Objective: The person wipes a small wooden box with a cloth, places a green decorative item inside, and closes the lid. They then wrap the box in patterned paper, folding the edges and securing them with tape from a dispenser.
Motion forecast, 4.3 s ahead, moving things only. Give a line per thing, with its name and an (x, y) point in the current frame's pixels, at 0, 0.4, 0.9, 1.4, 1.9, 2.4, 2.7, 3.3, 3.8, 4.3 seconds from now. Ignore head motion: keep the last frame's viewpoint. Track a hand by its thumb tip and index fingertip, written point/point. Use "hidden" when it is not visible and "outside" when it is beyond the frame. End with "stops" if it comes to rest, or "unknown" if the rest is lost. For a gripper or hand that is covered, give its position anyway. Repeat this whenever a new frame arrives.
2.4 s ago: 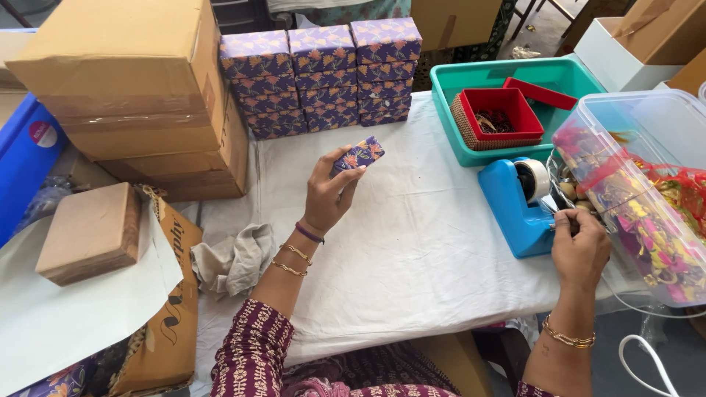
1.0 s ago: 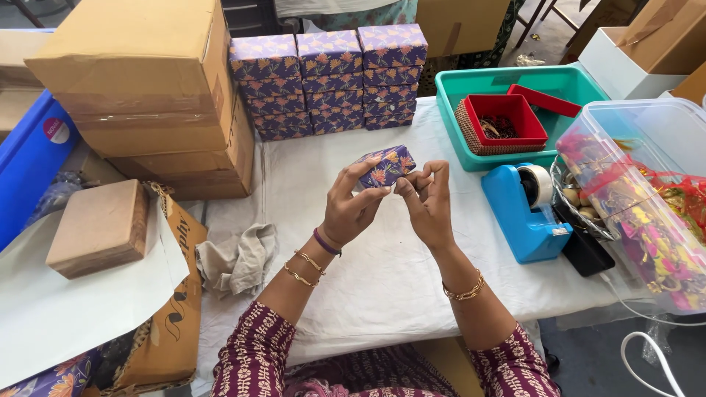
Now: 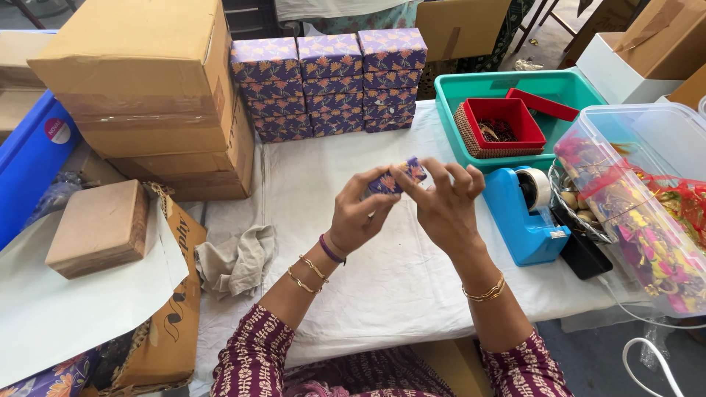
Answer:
box wrapped in purple floral paper: (395, 179) (354, 155) (395, 155) (373, 178) (372, 177) (362, 170) (357, 170) stops
left hand: (398, 201)/(397, 198) (320, 155)/(305, 142) (354, 169)/(340, 161) (376, 188)/(361, 158) (368, 173)/(361, 162) (352, 165)/(347, 144) (338, 161)/(343, 155) (339, 162)/(333, 137) (343, 161)/(329, 162) (338, 163)/(331, 146)
right hand: (417, 183)/(398, 170) (380, 215)/(399, 162) (389, 169)/(407, 148) (378, 191)/(382, 158) (383, 163)/(377, 158) (377, 142)/(371, 139) (368, 162)/(369, 137) (369, 164)/(383, 148) (366, 162)/(368, 159) (374, 156)/(369, 158)

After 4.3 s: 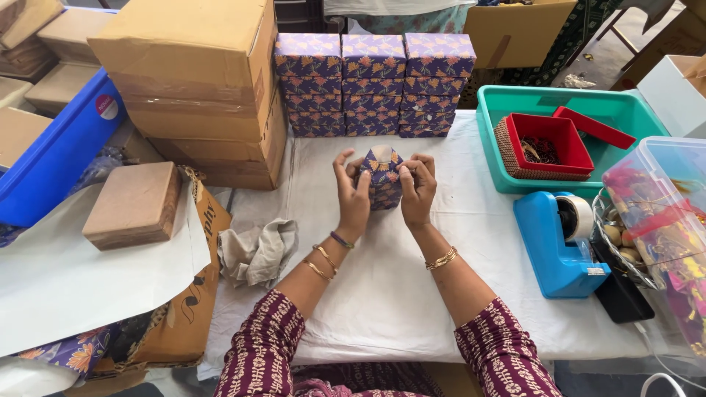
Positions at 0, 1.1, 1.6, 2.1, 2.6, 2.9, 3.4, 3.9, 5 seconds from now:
left hand: (366, 171)/(360, 154) (376, 189)/(377, 170) (374, 182)/(378, 169) stops
right hand: (403, 168)/(398, 169) (397, 182)/(397, 172) (394, 177)/(389, 167) (411, 177)/(411, 176) (594, 255)/(597, 254) (592, 252)/(600, 255) (606, 272)/(639, 262) (546, 272)/(578, 264) (389, 168)/(402, 154)

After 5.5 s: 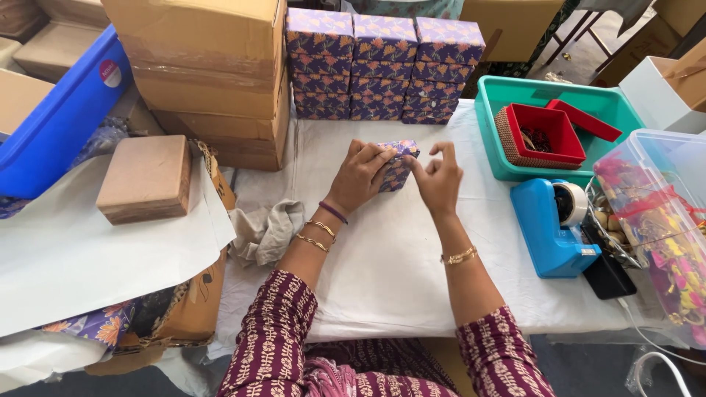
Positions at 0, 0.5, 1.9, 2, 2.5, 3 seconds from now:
box wrapped in purple floral paper: (397, 164) (396, 167) (399, 181) stops
left hand: (387, 168)/(395, 151) (386, 169)/(393, 154) (381, 203)/(368, 135) (381, 212)/(371, 140) (379, 212)/(373, 155) (381, 209)/(376, 142)
right hand: (406, 160)/(425, 155) (411, 177)/(401, 136) (411, 211)/(429, 147) (414, 214)/(434, 146) (414, 219)/(420, 164) (410, 213)/(419, 157)

